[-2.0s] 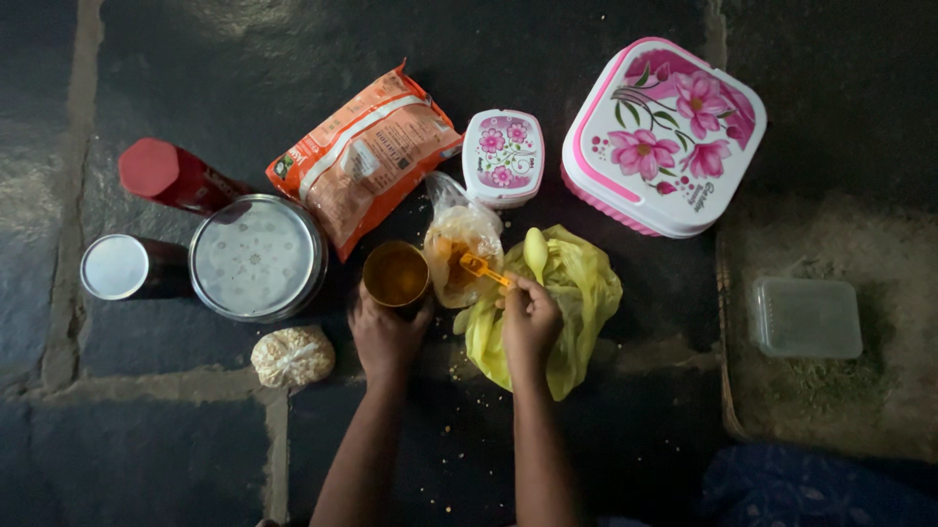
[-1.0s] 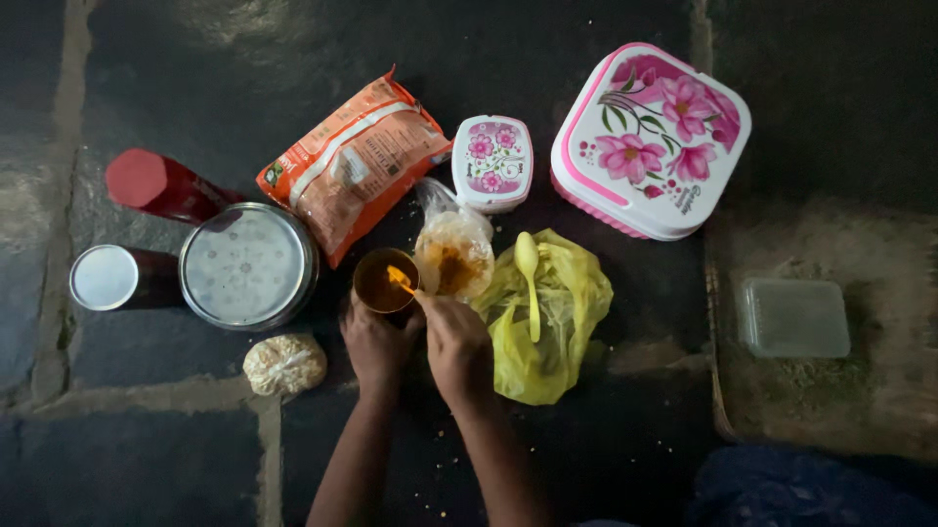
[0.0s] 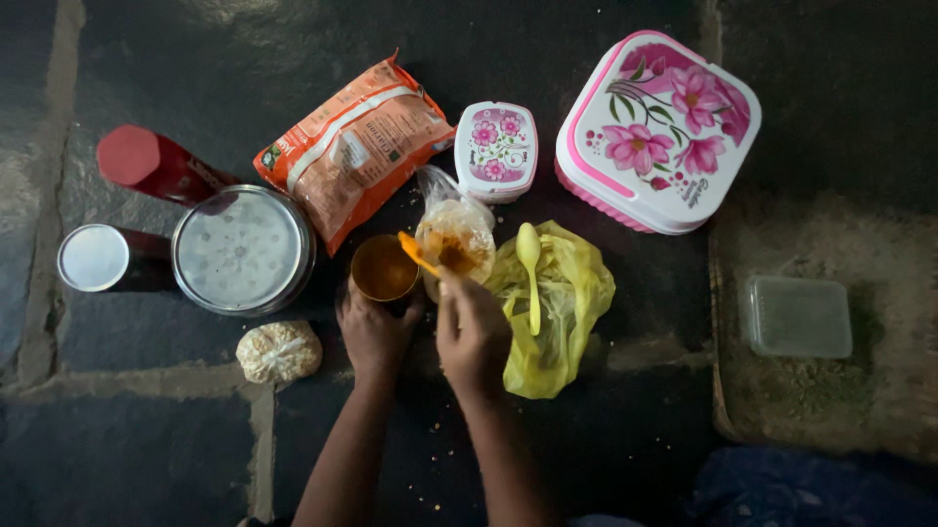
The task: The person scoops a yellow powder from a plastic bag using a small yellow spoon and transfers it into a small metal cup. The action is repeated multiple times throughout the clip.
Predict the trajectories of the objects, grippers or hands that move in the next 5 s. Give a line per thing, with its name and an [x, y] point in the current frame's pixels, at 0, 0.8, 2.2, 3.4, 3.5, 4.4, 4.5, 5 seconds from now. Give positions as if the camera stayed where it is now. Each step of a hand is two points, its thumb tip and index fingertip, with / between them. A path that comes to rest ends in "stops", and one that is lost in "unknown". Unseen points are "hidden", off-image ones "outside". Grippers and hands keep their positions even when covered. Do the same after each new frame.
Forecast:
small orange-yellow plastic spoon: [419, 258] [482, 272] [480, 269] [469, 264] [473, 266] [472, 273] [472, 271] [475, 263]
left hand: [418, 295]/[368, 268] [416, 301]/[363, 275] [419, 301]/[367, 273] [421, 300]/[364, 274] [422, 305]/[362, 273] [419, 304]/[362, 281] [419, 307]/[357, 278] [413, 311]/[346, 281]
right hand: [446, 287]/[444, 268] [499, 288]/[502, 276] [495, 287]/[494, 278] [490, 285]/[488, 276] [495, 287]/[497, 283] [496, 289]/[497, 279] [497, 290]/[498, 280] [500, 282]/[500, 274]

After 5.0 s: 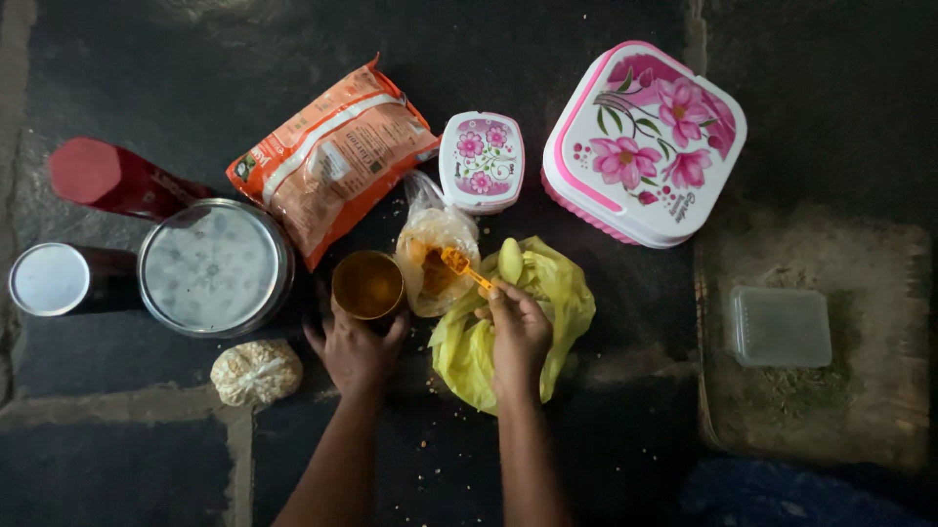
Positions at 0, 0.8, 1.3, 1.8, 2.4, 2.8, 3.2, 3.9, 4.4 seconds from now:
small orange-yellow plastic spoon: [469, 271] [457, 266] [399, 285] [388, 286] [465, 266] [473, 264] [482, 258] [462, 253] [447, 249]
right hand: [495, 289]/[494, 281] [488, 285]/[487, 274] [429, 304]/[428, 287] [412, 315]/[400, 295] [483, 282]/[485, 266] [483, 284]/[482, 266] [498, 276]/[502, 257] [480, 272]/[472, 259] [466, 265]/[456, 260]

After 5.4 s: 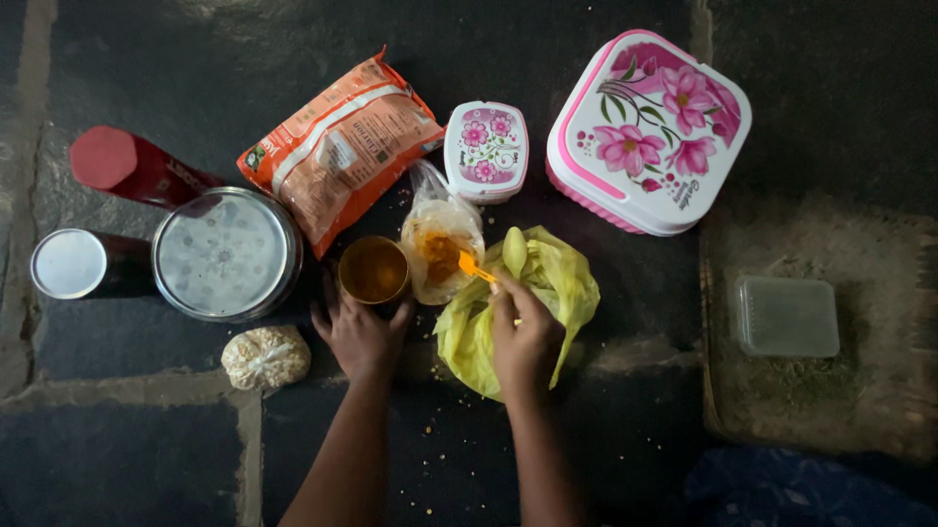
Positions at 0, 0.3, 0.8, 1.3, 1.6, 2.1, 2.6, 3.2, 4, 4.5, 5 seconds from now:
small orange-yellow plastic spoon: [478, 271] [475, 267] [477, 263] [473, 260] [472, 255] [406, 261] [389, 266] [470, 254] [466, 257] [463, 255] [396, 268]
right hand: [499, 294]/[500, 274] [497, 273]/[497, 264] [490, 275]/[495, 264] [491, 268]/[490, 263] [504, 263]/[501, 255] [442, 269]/[442, 254] [423, 284]/[412, 270] [488, 266]/[489, 254] [488, 274]/[485, 268] [497, 259]/[492, 251] [420, 288]/[413, 274]

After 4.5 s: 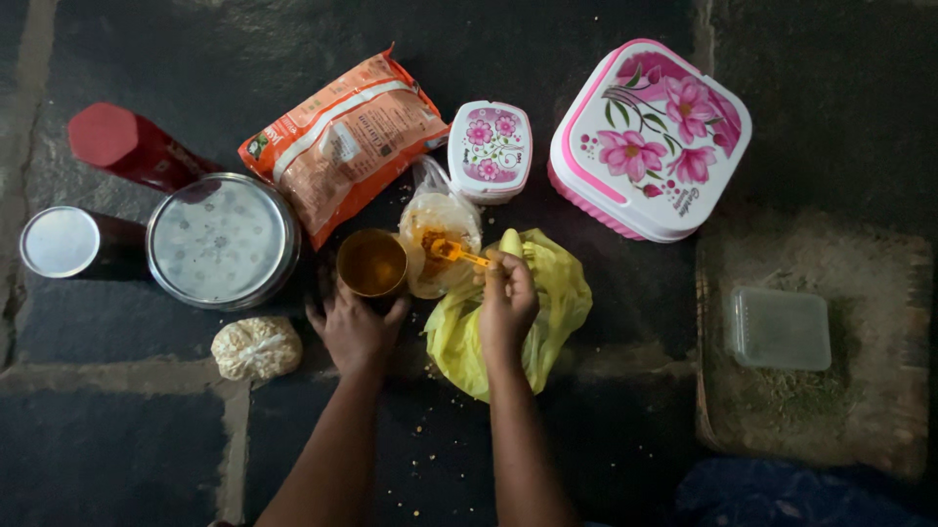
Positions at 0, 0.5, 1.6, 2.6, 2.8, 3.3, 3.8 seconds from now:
small orange-yellow plastic spoon: [460, 255] [394, 263] [384, 265] [454, 242] [443, 258] [434, 257] [455, 277]
right hand: [493, 260]/[489, 252] [417, 284]/[410, 270] [422, 285]/[415, 271] [481, 258]/[483, 251] [466, 279]/[465, 264] [448, 277]/[449, 262] [485, 279]/[476, 274]

